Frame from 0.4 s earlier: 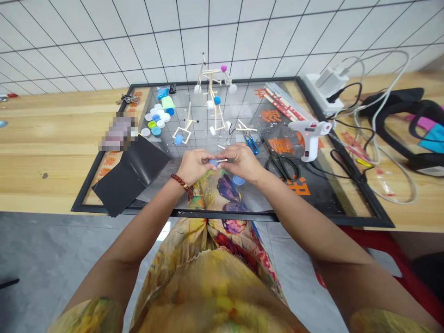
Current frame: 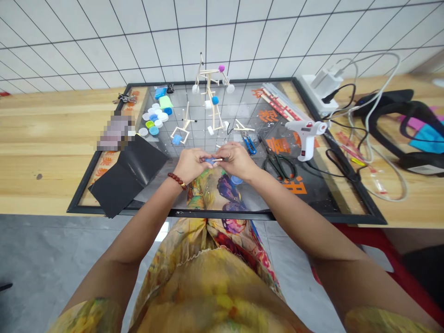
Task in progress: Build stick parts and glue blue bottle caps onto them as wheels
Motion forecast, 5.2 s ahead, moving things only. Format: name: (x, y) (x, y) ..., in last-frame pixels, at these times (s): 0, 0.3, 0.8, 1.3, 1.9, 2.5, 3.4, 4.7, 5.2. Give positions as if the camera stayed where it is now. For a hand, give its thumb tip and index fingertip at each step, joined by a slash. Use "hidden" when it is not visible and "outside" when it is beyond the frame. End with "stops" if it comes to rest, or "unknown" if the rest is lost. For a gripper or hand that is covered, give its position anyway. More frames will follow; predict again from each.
blue bottle cap on a wooden stick: (211, 162) (209, 160) (207, 159) (207, 160) (208, 159) (209, 158) (211, 159) (205, 150) (206, 152)
left hand: (211, 165)/(213, 160) (213, 168)/(211, 157) (211, 167)/(209, 151) (209, 167)/(211, 152) (210, 165)/(209, 150) (205, 165)/(210, 151) (212, 158)/(212, 164) (205, 150)/(207, 143) (207, 152)/(206, 144)
right hand: (212, 164)/(209, 161) (211, 163)/(210, 162) (207, 161)/(208, 164) (208, 160)/(209, 164) (208, 163)/(208, 160) (207, 161)/(210, 165) (214, 141)/(214, 152) (210, 153)/(205, 157) (208, 152)/(206, 158)

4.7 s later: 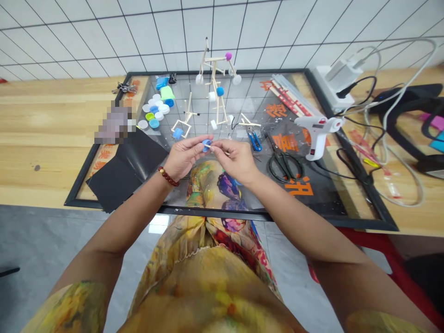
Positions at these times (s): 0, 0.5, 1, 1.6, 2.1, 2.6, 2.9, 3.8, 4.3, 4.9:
blue bottle cap on a wooden stick: (207, 145) (208, 147) (210, 141) (209, 144) (210, 144) (211, 147) (212, 147) (218, 161) (214, 162) (212, 152)
left hand: (207, 146)/(209, 137) (209, 148)/(209, 139) (212, 149)/(209, 137) (212, 152)/(215, 135) (212, 154)/(214, 142) (213, 152)/(212, 155) (211, 152)/(208, 157) (216, 165)/(215, 170) (212, 164)/(212, 171) (214, 155)/(218, 157)
right hand: (212, 149)/(207, 152) (211, 148)/(207, 154) (209, 143)/(206, 147) (211, 148)/(212, 140) (212, 151)/(216, 142) (216, 145)/(216, 143) (217, 145)/(215, 146) (220, 161)/(219, 155) (212, 165)/(216, 159) (212, 162)/(207, 148)

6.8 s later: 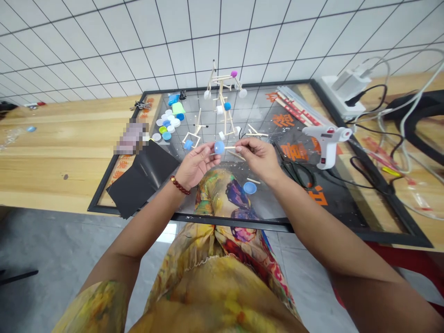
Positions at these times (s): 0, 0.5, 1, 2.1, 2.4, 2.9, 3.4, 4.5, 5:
blue bottle cap on a wooden stick: (220, 148) (220, 158) (219, 160) (219, 162) (217, 162) (218, 156) (218, 155) hidden (242, 177)
blue bottle cap: (250, 188) (250, 188) (250, 188) (250, 188) (250, 188) (250, 188) (250, 188) (249, 189) (222, 135)
white hot glue gun: (327, 139) (327, 139) (327, 139) (327, 139) (327, 139) (327, 139) (327, 139) (325, 135) (300, 120)
left hand: (215, 149)/(216, 146) (220, 158)/(221, 155) (221, 161)/(221, 159) (221, 164)/(228, 163) (220, 162)/(227, 161) (222, 164)/(224, 147) (224, 169)/(221, 143) (250, 194)/(251, 184) (222, 139)/(226, 132)
right hand: (235, 148)/(234, 150) (228, 157)/(228, 161) (227, 158)/(227, 161) (224, 163)/(222, 166) (224, 163)/(221, 165) (227, 159)/(224, 161) (229, 159)/(225, 160) (300, 144)/(315, 143) (282, 133)/(279, 133)

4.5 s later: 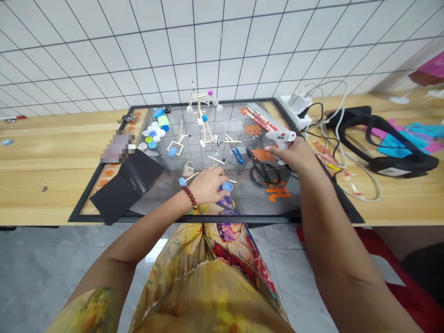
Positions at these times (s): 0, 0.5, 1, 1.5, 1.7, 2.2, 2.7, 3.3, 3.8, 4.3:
blue bottle cap: (227, 187) (198, 140) (195, 145) (197, 146) (198, 146) stops
white hot glue gun: (281, 139) (255, 127) (231, 150) (231, 151) (228, 153) stops
left hand: (228, 191)/(229, 183) (199, 143)/(204, 138) (196, 147)/(200, 141) (197, 147)/(203, 144) (198, 148)/(203, 144) (199, 152)/(203, 142) stops
right hand: (265, 147)/(276, 146) (245, 137)/(244, 137) (227, 158)/(227, 158) (227, 159)/(227, 158) (225, 162)/(227, 162) (224, 163)/(223, 161) (223, 163)/(222, 160) stops

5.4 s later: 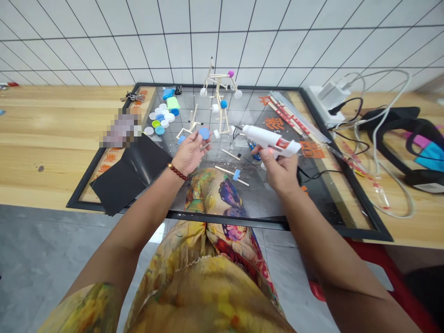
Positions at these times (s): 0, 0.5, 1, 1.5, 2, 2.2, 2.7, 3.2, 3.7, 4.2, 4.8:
blue bottle cap: (204, 133) (212, 138) (218, 140) (218, 143) (219, 144) (219, 144) (217, 142) (207, 134) (207, 141) (211, 147) (214, 147)
white hot glue gun: (272, 141) (286, 138) (256, 153) (257, 153) (255, 153) (255, 153) (252, 153) (320, 122) (314, 138) stops
left hand: (208, 135)/(209, 131) (212, 138)/(216, 134) (218, 145)/(222, 135) (219, 148)/(221, 137) (219, 148)/(221, 138) (219, 149)/(222, 139) (218, 143)/(218, 136) (206, 133)/(211, 133) (208, 145)/(204, 137) (211, 151)/(210, 143) (216, 153)/(219, 141)
right hand: (259, 150)/(255, 150) (272, 145)/(270, 146) (246, 164)/(251, 160) (245, 163)/(250, 160) (245, 162)/(250, 161) (245, 163)/(250, 160) (243, 162)/(248, 159) (299, 130)/(301, 127) (293, 147)/(303, 147) (326, 156)/(336, 156) (222, 177)/(228, 161)

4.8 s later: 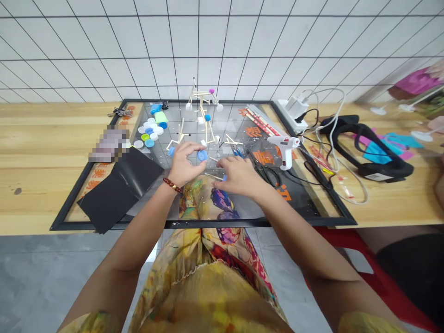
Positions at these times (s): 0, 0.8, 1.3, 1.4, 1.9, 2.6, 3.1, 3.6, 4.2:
blue bottle cap on a wooden stick: (224, 179) (204, 155) (213, 163) stops
blue bottle cap: (203, 155) (201, 154) (210, 162) stops
left hand: (205, 161)/(206, 150) (209, 161)/(205, 150) (217, 169)/(217, 156) (219, 171)/(218, 158) (216, 171)/(215, 160) (218, 175)/(215, 164) (218, 171)/(216, 160) (216, 171)/(214, 159) (216, 170)/(215, 157)
right hand: (212, 183)/(217, 168) (223, 158)/(215, 159) (221, 165)/(217, 165) (223, 167)/(219, 165) (220, 168)/(216, 167) (220, 170)/(213, 170) (222, 168)/(214, 166) stops

